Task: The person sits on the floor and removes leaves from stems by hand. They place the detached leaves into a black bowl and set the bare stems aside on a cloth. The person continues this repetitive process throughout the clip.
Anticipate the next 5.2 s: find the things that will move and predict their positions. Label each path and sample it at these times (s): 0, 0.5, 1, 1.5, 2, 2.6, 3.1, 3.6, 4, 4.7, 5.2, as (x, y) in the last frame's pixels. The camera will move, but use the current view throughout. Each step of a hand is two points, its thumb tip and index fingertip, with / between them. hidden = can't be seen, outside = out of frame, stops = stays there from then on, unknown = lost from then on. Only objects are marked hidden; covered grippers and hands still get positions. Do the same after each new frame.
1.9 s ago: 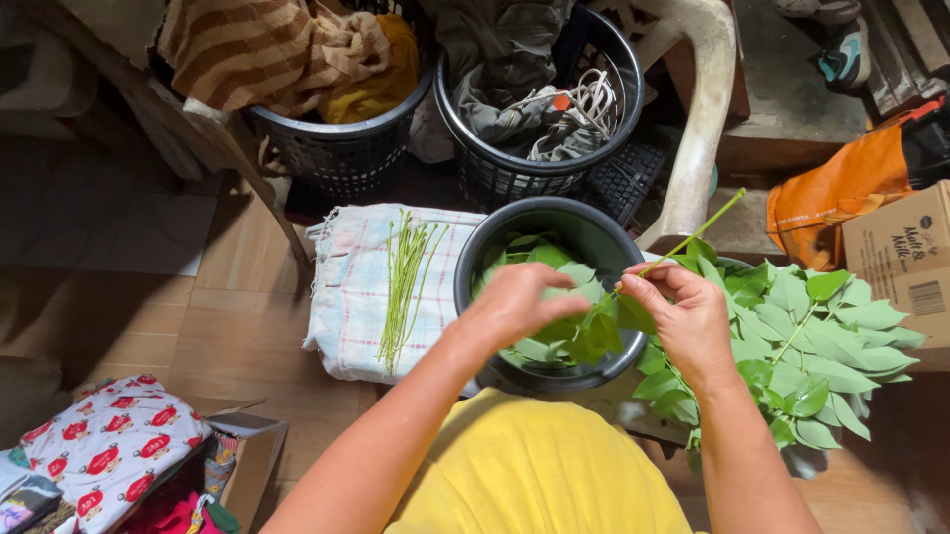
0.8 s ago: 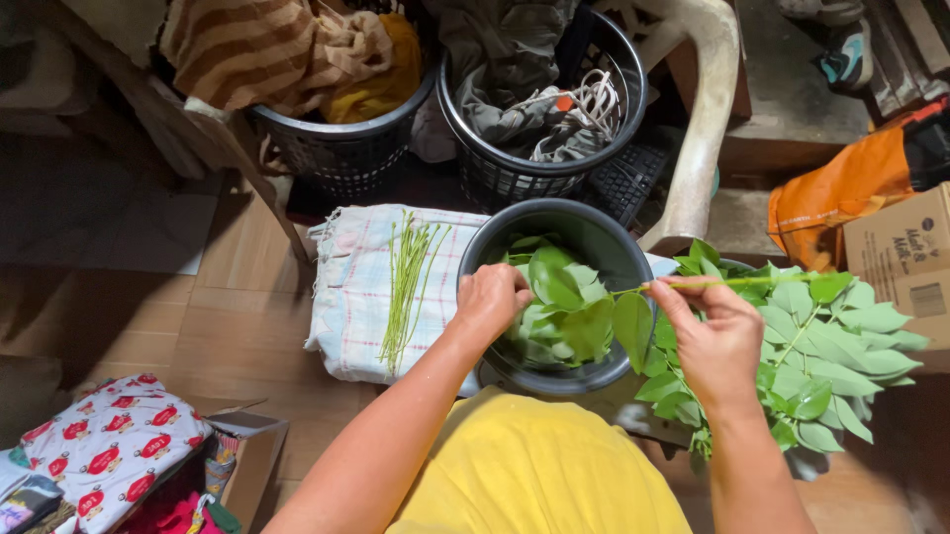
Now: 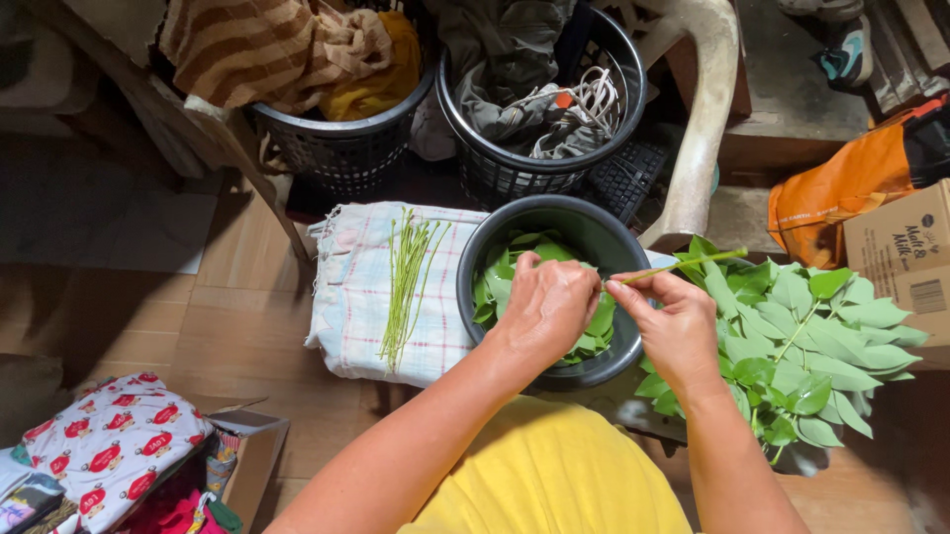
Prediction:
green stem with a few leaves: (646, 274) (664, 275) (667, 272) (616, 251) (633, 243) (629, 248) (620, 246) (679, 234) (653, 241) (652, 242) (707, 244)
left hand: (598, 291)/(588, 297) (552, 265)/(556, 259) (588, 294)/(565, 282) (595, 292)/(585, 297) (536, 285)/(528, 288) (580, 307)/(584, 300) (577, 299)/(575, 296) (529, 309)/(524, 304) (565, 303)/(536, 313) (579, 292)/(572, 301) (535, 289)/(531, 293)
right hand: (613, 285)/(617, 281) (643, 279)/(640, 271) (641, 279)/(644, 272) (608, 270)/(613, 258) (622, 261)/(628, 255) (621, 261)/(621, 254) (612, 260)/(613, 255) (656, 253)/(666, 247) (627, 261)/(636, 258) (617, 263)/(625, 263) (677, 253)/(687, 249)

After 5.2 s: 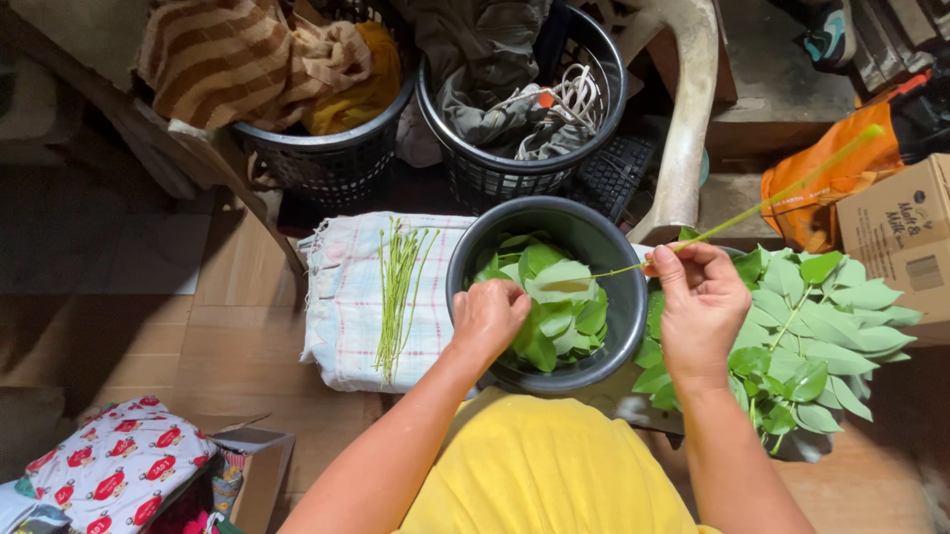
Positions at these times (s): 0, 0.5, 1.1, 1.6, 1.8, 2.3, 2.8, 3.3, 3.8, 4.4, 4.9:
green stem with a few leaves: (690, 242) (688, 235) (670, 249) (656, 251) (637, 249) (579, 241) (426, 289) hidden hidden hidden hidden
full leafy green sprig: (791, 314) (791, 314) (791, 314) (791, 314) (791, 314) (791, 314) (791, 314) (791, 314) (788, 306) (794, 316) (863, 271)
left hand: (525, 295)/(521, 298) (576, 314)/(572, 273) (561, 305)/(560, 306) (532, 303)/(540, 291) (539, 304)/(540, 301) (549, 309)/(551, 302) (416, 342)/(414, 340) (461, 305)/(458, 288) (589, 348)/(596, 338) (586, 362)/(595, 349) (583, 357)/(590, 345)
right hand: (661, 252)/(671, 248) (655, 257)/(658, 251) (629, 272)/(634, 266) (624, 279)/(624, 267) (599, 283)/(596, 267) (559, 276)/(552, 265) (492, 341)/(486, 331) (501, 329)/(499, 316) (741, 404)/(744, 407) (777, 399)/(783, 409) (819, 382)/(821, 383)

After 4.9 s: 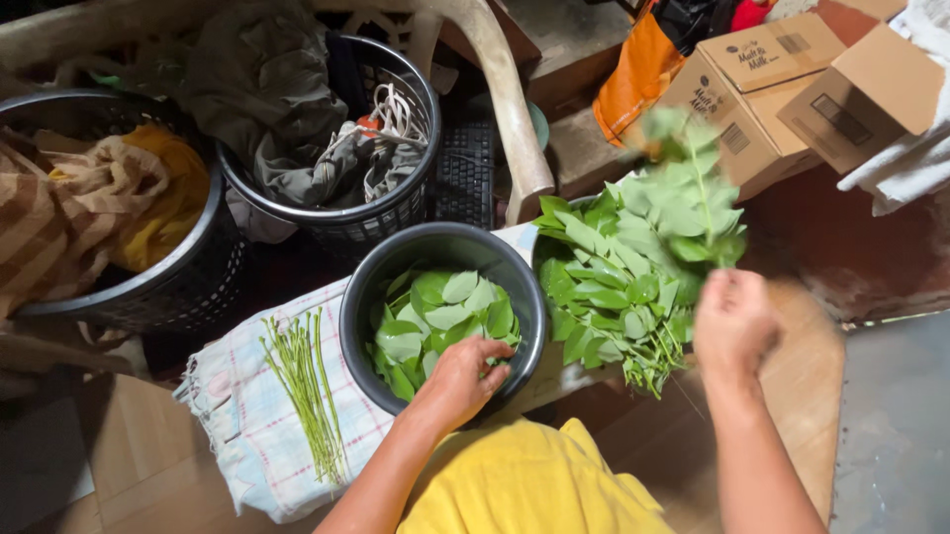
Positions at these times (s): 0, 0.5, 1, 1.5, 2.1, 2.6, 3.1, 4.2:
full leafy green sprig: (695, 185) (676, 213) (674, 235) (644, 260) (589, 214) (521, 285) (453, 380) (438, 434)
left hand: (505, 371)/(507, 353) (582, 314)/(589, 282) (575, 306)/(583, 274) (552, 300)/(558, 265) (506, 282)/(502, 238) (481, 265)/(475, 215) (514, 339)/(484, 278) (473, 337)/(467, 328)
right hand: (708, 284)/(710, 283) (677, 298)/(679, 303) (732, 310)/(732, 312) (671, 286)/(675, 288) (635, 242)/(634, 244) (586, 223)/(575, 212) (497, 277)/(490, 253) (475, 307)/(470, 291)

